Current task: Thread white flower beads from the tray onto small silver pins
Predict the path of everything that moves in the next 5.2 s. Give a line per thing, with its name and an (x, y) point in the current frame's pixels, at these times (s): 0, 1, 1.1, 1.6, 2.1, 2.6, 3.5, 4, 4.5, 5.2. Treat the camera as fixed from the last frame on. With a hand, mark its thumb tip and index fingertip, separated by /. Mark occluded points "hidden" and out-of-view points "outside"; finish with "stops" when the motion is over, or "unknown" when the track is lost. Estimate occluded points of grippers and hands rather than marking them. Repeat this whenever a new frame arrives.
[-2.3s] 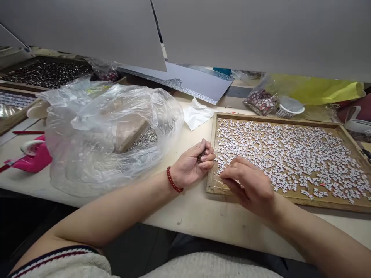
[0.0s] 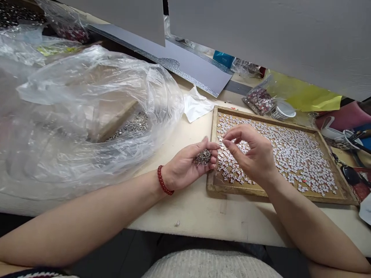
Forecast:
handful of small silver pins: (202, 158) (196, 159) (196, 160) (196, 156) (197, 158) (198, 155) (205, 159) (207, 164) (205, 166) (206, 167)
white flower bead: hidden hidden hidden hidden hidden (226, 154) (214, 144) (216, 148) (216, 150) (219, 152)
left hand: (209, 141)/(217, 149) (210, 143)/(215, 143) (211, 143)/(213, 146) (204, 133)/(201, 155) (207, 137)/(206, 156) (206, 140)/(209, 145) (212, 144)/(218, 149) (218, 150)/(216, 157) (219, 149)/(218, 161) (220, 151)/(220, 163)
right hand: (226, 142)/(226, 144) (230, 150)/(229, 152) (230, 150)/(229, 152) (228, 150)/(227, 151) (227, 150)/(227, 152) (228, 156)/(227, 155) (216, 146)/(217, 149) (218, 150)/(218, 154) (220, 152)/(219, 154) (222, 153)/(222, 156)

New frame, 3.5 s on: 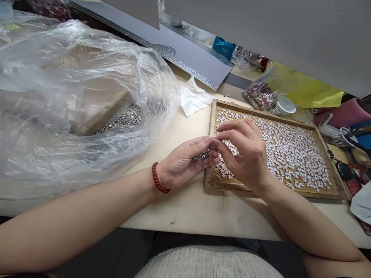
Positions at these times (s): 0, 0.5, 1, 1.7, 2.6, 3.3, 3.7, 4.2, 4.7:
handful of small silver pins: (203, 155) (205, 160) (203, 163) (204, 163) (204, 155) stops
white flower bead: (213, 139) (214, 144) (215, 146) (217, 148) (220, 151) (220, 150) (220, 150) (223, 151) (220, 153)
left hand: (211, 140)/(217, 145) (216, 145)/(214, 153) (217, 145)/(217, 157) (219, 147)/(218, 159) (221, 151)/(216, 161) stops
right hand: (215, 141)/(215, 145) (217, 146)/(216, 149) (219, 148)/(218, 150) (221, 149)/(221, 152) (224, 155)/(224, 157) (222, 155)/(222, 155) (225, 154)/(225, 157) (226, 152)/(226, 154) (224, 155)/(222, 157)

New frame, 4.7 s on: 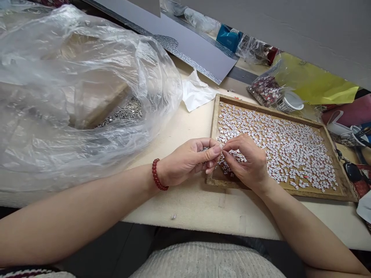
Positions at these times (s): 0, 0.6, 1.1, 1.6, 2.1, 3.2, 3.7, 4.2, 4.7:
handful of small silver pins: (205, 151) (205, 151) (205, 152) (204, 159) stops

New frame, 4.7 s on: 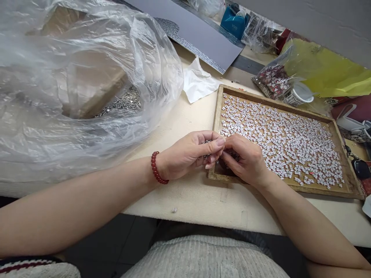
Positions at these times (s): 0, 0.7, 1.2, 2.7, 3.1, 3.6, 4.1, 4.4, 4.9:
handful of small silver pins: (206, 153) (206, 153) (206, 152) (201, 150) (201, 149) (201, 147) (200, 145) (200, 147) (203, 142)
left hand: (227, 142)/(221, 152) (226, 142)/(221, 151) (226, 142)/(220, 152) (224, 133)/(216, 143) (222, 131)/(213, 141) (221, 129)/(212, 141) (221, 130)/(211, 140) (221, 131)/(212, 141) (226, 137)/(216, 148)
right hand: (224, 150)/(219, 154) (223, 151)/(219, 154) (223, 152)/(220, 155) (239, 137)/(240, 139) (257, 125)/(257, 130) (234, 142)/(234, 145) (229, 145)/(228, 146) (230, 144)/(230, 144) (224, 147)/(223, 148)

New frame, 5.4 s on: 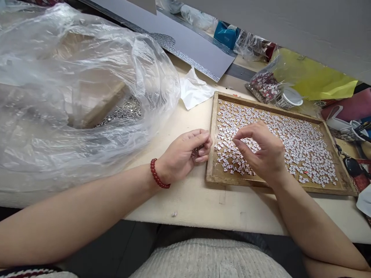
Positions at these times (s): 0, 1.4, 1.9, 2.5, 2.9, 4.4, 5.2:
left hand: (211, 135)/(206, 144) (206, 129)/(196, 145) (207, 129)/(197, 145) (207, 129)/(197, 146) (211, 134)/(206, 149) (209, 130)/(203, 147) (222, 142)/(216, 150)
right hand: (235, 142)/(234, 144) (227, 147)/(227, 149) (219, 149)/(219, 151) (221, 151)/(217, 153) (228, 148)/(221, 147) (234, 148)/(234, 152) (228, 152)/(227, 155)

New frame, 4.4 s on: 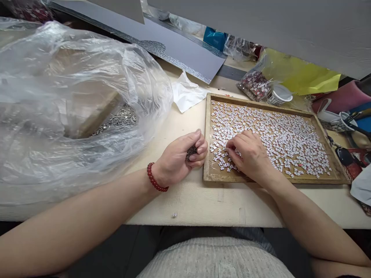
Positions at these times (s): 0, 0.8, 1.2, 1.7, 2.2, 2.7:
handful of small silver pins: (192, 151) (194, 148) (188, 145) (181, 143) (186, 145) (192, 148)
left hand: (202, 131)/(198, 148) (215, 142)/(210, 150) (204, 130)/(201, 143) (182, 122)/(184, 139) (181, 122)/(192, 136) (195, 131)/(204, 129)
right hand: (229, 147)/(230, 150) (221, 151)/(220, 153) (217, 146)/(216, 147) (221, 147)/(220, 151) (213, 147)/(211, 151) (197, 136)/(199, 139)

